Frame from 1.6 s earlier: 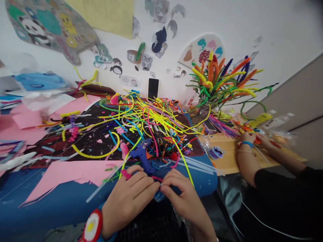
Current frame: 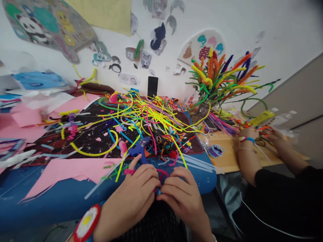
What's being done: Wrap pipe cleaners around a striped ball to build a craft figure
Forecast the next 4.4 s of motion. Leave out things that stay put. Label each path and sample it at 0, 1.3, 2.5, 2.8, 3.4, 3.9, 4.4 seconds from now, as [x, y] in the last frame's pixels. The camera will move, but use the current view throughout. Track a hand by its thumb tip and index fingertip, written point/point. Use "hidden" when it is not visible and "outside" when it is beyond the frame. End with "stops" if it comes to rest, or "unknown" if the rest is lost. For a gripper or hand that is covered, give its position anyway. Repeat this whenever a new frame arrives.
pink and blue pipe cleaner figure: [160, 183] [162, 235] [161, 221] [165, 214] stops
left hand: [155, 186]/[160, 191] [166, 220]/[167, 222] [158, 202]/[156, 210] [131, 222]/[139, 224] unknown
right hand: [157, 195]/[160, 193] [172, 237]/[172, 230] [161, 208]/[161, 208] [170, 209]/[170, 204] [175, 212]/[171, 207] [173, 208]/[168, 203] [173, 209]/[168, 203]

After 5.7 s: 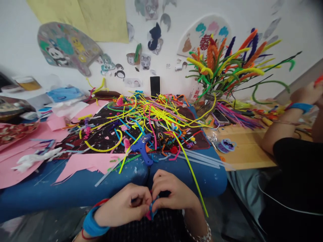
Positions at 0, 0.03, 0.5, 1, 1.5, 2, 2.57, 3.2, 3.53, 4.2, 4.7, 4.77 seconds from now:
pink and blue pipe cleaner figure: [150, 212] [150, 212] [153, 174] [150, 158] [149, 155] [147, 153] [144, 153] [142, 155] [143, 157] [146, 155] [143, 160] [143, 157]
left hand: [146, 208]/[147, 213] [146, 208]/[147, 213] [140, 192]/[152, 188] [141, 170]/[144, 172] [144, 158]/[147, 156] [143, 152]/[147, 160] [138, 151]/[143, 167] [134, 156]/[144, 162] [134, 154]/[143, 165] [138, 158]/[140, 160] [133, 167]/[136, 167] [136, 164]/[135, 161]
right hand: [149, 216]/[153, 207] [149, 216]/[153, 206] [158, 164]/[158, 173] [158, 156]/[158, 163] [158, 153]/[157, 159] [154, 156]/[151, 160] [148, 157]/[145, 161] [145, 158]/[147, 160] [149, 159]/[147, 163] [155, 155]/[152, 158] [151, 157]/[149, 159] [152, 156]/[150, 158]

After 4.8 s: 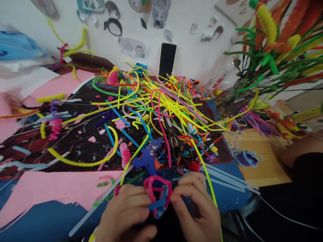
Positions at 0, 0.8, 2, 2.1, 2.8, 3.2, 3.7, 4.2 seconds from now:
pink and blue pipe cleaner figure: [158, 196] [144, 183] [171, 210] [172, 211] [164, 193] [164, 194] [162, 191] [163, 191]
short bent blue pipe cleaner: hidden [185, 173] [185, 181] stops
left hand: [147, 216]/[147, 213] [136, 194]/[133, 184] [163, 210]/[162, 203] [164, 212]/[163, 205] [158, 205]/[159, 204] [156, 207]/[165, 213] [156, 203]/[161, 201] [152, 199]/[161, 204]
right hand: [171, 191]/[170, 200] [198, 177]/[196, 177] [190, 236]/[178, 226] [191, 241]/[179, 229] [176, 200]/[177, 203] [180, 199]/[175, 205] [173, 204]/[168, 203] [173, 201]/[167, 206]

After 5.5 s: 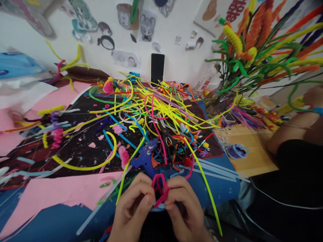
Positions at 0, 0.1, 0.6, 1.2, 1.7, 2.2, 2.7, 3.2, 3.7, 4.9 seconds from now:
pink and blue pipe cleaner figure: [159, 192] [160, 192] [160, 195] [157, 192] [155, 187] [163, 180] [161, 186] [160, 182] [165, 188] [170, 186]
short light blue pipe cleaner: hidden hidden [179, 229] [161, 213] [175, 208] [169, 204] [170, 209] [170, 206] [170, 215] [167, 218]
left hand: [151, 191]/[153, 207] [153, 193]/[154, 205] [154, 199]/[150, 209] [155, 200]/[163, 197] [149, 193]/[160, 191] [153, 192]/[163, 196] [150, 197]/[158, 206] [152, 196]/[163, 201] [153, 198]/[160, 204] [154, 189]/[159, 196]
right hand: [170, 203]/[166, 207] [170, 198]/[166, 203] [178, 221]/[176, 219] [171, 204]/[168, 205] [173, 201]/[169, 204] [171, 197]/[165, 201] [166, 204]/[160, 209] [169, 199]/[162, 204] [172, 201]/[164, 208] [175, 199]/[163, 208]

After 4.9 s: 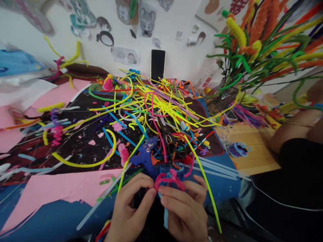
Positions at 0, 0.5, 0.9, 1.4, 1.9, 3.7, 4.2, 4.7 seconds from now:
pink and blue pipe cleaner figure: [169, 183] [167, 184] [166, 181] [174, 179] [167, 183] [121, 214] [128, 212] [142, 192]
short light blue pipe cleaner: [166, 215] [174, 198] [173, 192] [174, 196] [174, 205] [154, 211] [153, 223] [174, 173]
left hand: [153, 186]/[158, 193] [158, 195]/[159, 203] [159, 196]/[161, 199] [163, 190]/[166, 183] [171, 209]/[164, 188] [148, 206]/[137, 205] [142, 198]/[136, 221] [130, 200]/[142, 182]
right hand: [174, 197]/[161, 205] [172, 191]/[167, 197] [169, 186]/[167, 194] [171, 191]/[168, 197] [168, 202]/[164, 207] [156, 220]/[154, 221] [155, 230]/[161, 238] [180, 178]/[183, 185]

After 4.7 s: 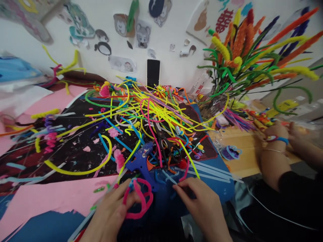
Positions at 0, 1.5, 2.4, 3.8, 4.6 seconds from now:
pink and blue pipe cleaner figure: [138, 198] [162, 221] [157, 204] [156, 198] [156, 199]
left hand: [126, 207]/[138, 188] [153, 199]/[159, 201] [162, 206]/[163, 205] [146, 201]/[155, 208] [150, 201]/[152, 213]
right hand: [175, 183]/[179, 190] [174, 194]/[167, 193] [167, 200]/[163, 205] [159, 202]/[158, 211] [162, 205]/[158, 213]

